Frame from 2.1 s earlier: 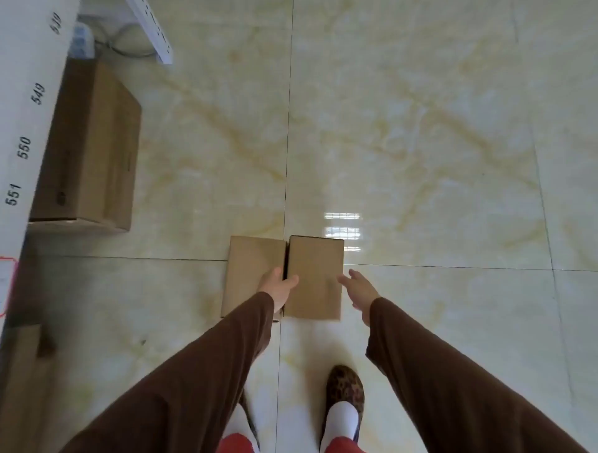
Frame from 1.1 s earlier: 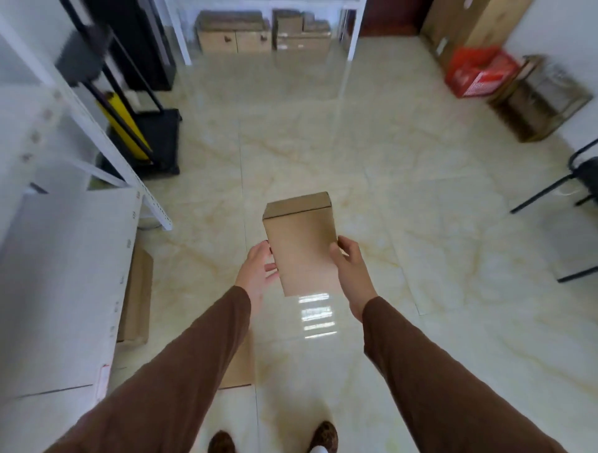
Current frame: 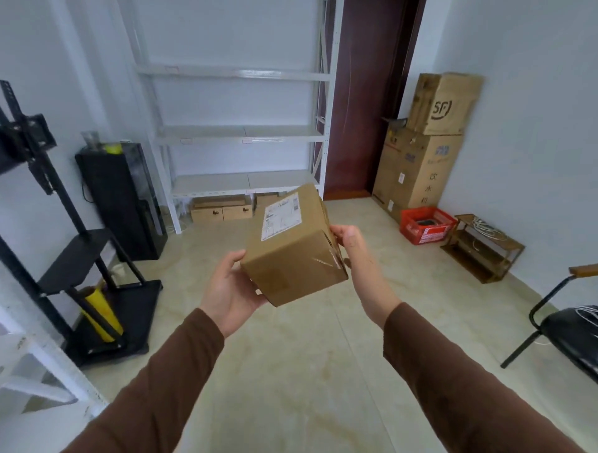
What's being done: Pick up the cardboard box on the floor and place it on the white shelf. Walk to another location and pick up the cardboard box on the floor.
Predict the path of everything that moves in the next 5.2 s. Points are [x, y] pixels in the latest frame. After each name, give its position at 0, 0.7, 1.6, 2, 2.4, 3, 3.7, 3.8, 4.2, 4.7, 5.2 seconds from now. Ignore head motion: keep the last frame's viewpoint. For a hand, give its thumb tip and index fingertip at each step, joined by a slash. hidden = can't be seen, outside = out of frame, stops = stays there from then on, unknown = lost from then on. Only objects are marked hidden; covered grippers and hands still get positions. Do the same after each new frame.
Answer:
small brown cardboard box with white label: [294, 246] [288, 150] [230, 117] [215, 106] [200, 101] [179, 60] [173, 53] [173, 54] [174, 55] [172, 54] hidden
left hand: [250, 251]/[273, 249] [273, 164]/[267, 150] [219, 125]/[217, 123] [207, 113]/[204, 111] [194, 106]/[192, 105] [171, 72]/[170, 68] [169, 57]/[166, 51] [169, 58]/[166, 52] [170, 59]/[164, 50] [152, 62]/[147, 55] [122, 96]/[117, 96]
right hand: [349, 227]/[323, 231] [310, 159]/[306, 159] [243, 124]/[244, 124] [227, 112]/[226, 114] [211, 106]/[211, 110] [190, 70]/[193, 68] [181, 56]/[184, 53] [182, 57]/[185, 54] [182, 59]/[187, 54] [159, 57]/[157, 55] [130, 95]/[128, 95]

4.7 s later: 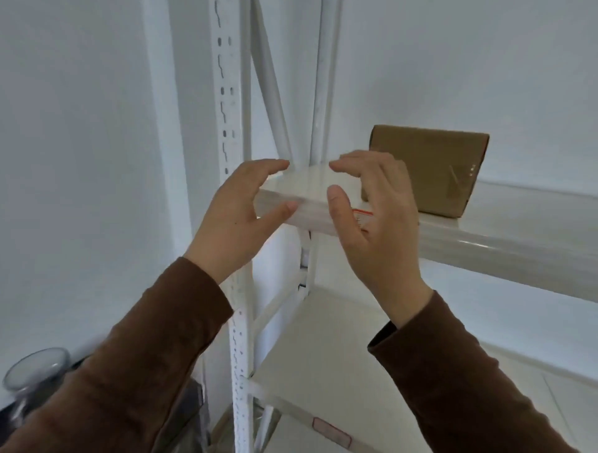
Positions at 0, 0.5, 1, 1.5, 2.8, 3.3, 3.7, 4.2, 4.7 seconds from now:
left hand: [295, 199]/[288, 164] outside unknown
right hand: [338, 185]/[335, 170] outside unknown

